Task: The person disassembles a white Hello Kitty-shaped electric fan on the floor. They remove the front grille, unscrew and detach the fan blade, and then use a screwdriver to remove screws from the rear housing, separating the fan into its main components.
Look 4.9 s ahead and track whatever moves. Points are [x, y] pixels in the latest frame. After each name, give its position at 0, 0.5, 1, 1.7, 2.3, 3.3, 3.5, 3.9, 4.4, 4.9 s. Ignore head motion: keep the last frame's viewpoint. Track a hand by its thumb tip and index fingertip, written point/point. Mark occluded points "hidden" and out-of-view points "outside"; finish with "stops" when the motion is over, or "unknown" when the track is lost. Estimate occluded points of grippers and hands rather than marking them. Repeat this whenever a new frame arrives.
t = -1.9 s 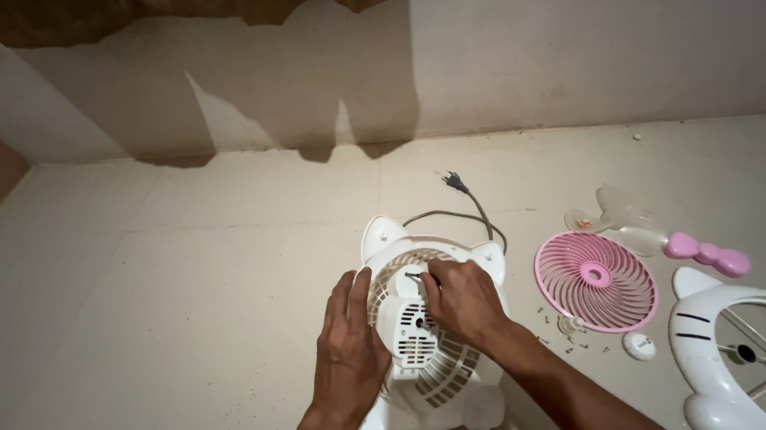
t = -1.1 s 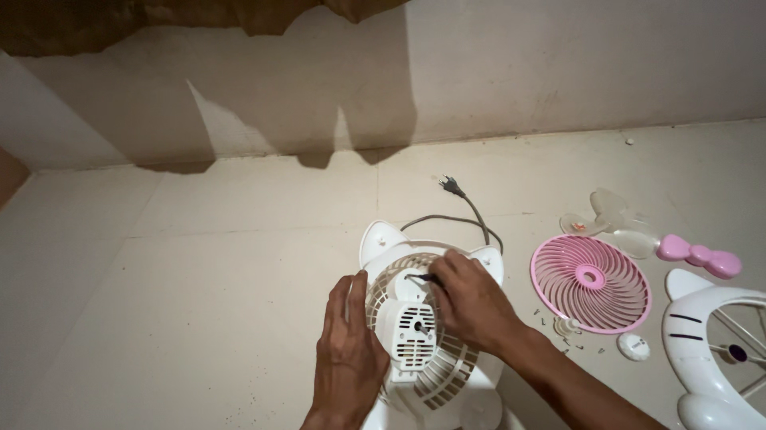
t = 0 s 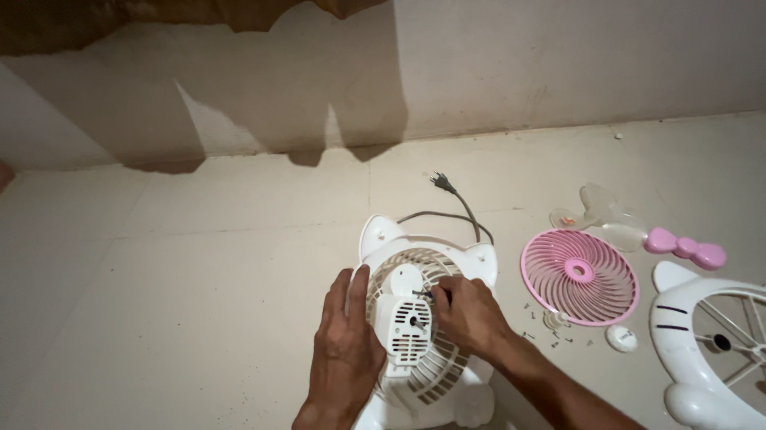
black screwdriver: [430, 294] [425, 295] [426, 291] [421, 272] [415, 275] [412, 276] [420, 273] [445, 290] [431, 295] [427, 294]
right hand: [436, 290]/[437, 305] [430, 293]/[438, 297] [426, 297]/[427, 292] [420, 270]/[427, 276] [422, 268]/[427, 278] [414, 284]/[414, 272] [427, 281]/[425, 271] [442, 284]/[444, 285] [436, 289]/[439, 295] [430, 289]/[437, 292]

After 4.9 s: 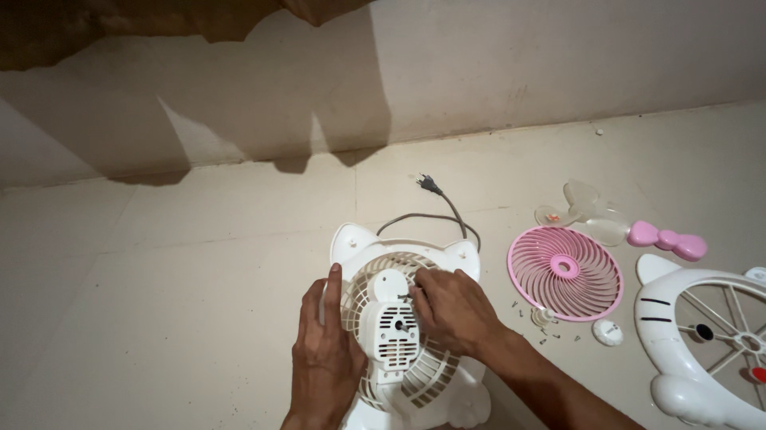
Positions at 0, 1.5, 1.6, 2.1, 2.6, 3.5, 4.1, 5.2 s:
black screwdriver: [412, 296] [410, 274] [408, 274] [404, 273] [401, 275] [422, 290] [417, 293] [411, 296]
right hand: [414, 290]/[421, 294] [413, 274]/[416, 271] [408, 274]/[411, 273] [405, 272]/[411, 275] [399, 277]/[406, 268] [422, 285]/[428, 288] [420, 287]/[425, 291] [413, 296]/[419, 293]

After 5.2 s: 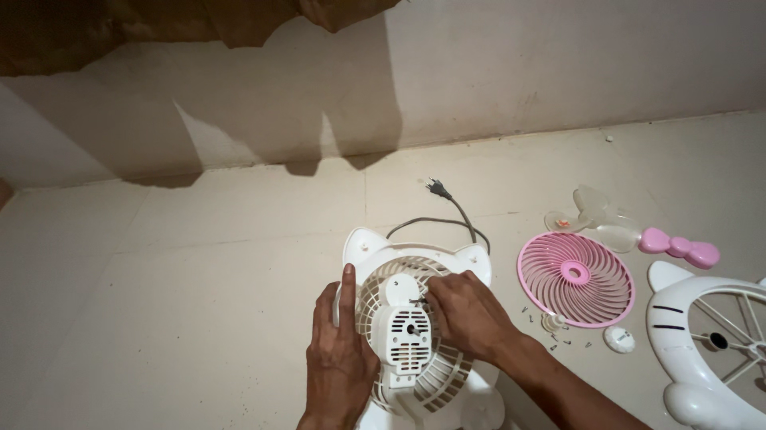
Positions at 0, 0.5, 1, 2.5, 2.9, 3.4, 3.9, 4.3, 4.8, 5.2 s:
black screwdriver: [425, 300] [426, 297] [428, 293] [537, 352] [540, 354] [534, 351] [529, 347] stops
right hand: [427, 299]/[432, 297] [430, 308]/[426, 289] [436, 301]/[431, 287] [547, 365]/[548, 354] [545, 368]/[551, 353] [481, 300]/[484, 287] [422, 297]/[421, 294] [410, 300]/[416, 308] [413, 302]/[421, 315] [405, 301]/[418, 315]

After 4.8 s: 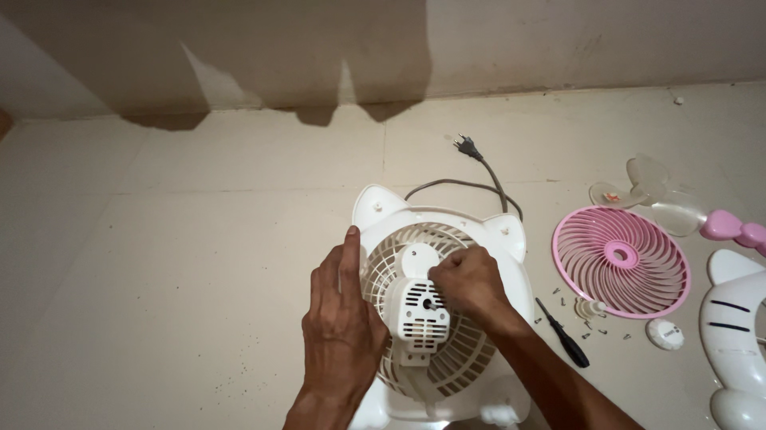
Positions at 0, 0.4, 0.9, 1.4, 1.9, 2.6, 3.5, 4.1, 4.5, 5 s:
small metal screw: [431, 274] [422, 271] [441, 253] [557, 228] [572, 276] [570, 295] hidden hidden hidden hidden
left hand: [359, 304]/[348, 231] [361, 303]/[349, 230] [356, 305]/[346, 232] [361, 304]/[340, 233] [358, 307]/[337, 235] [356, 306]/[335, 234] [350, 305]/[330, 237] [348, 305]/[334, 232] stops
right hand: [434, 275]/[442, 290] [425, 273]/[439, 291] [444, 252]/[444, 261] [570, 230]/[560, 239] [580, 270]/[579, 276] [575, 287]/[577, 293] [439, 257]/[435, 250] [415, 258]/[413, 252] [410, 258]/[411, 252] [411, 260]/[419, 261]

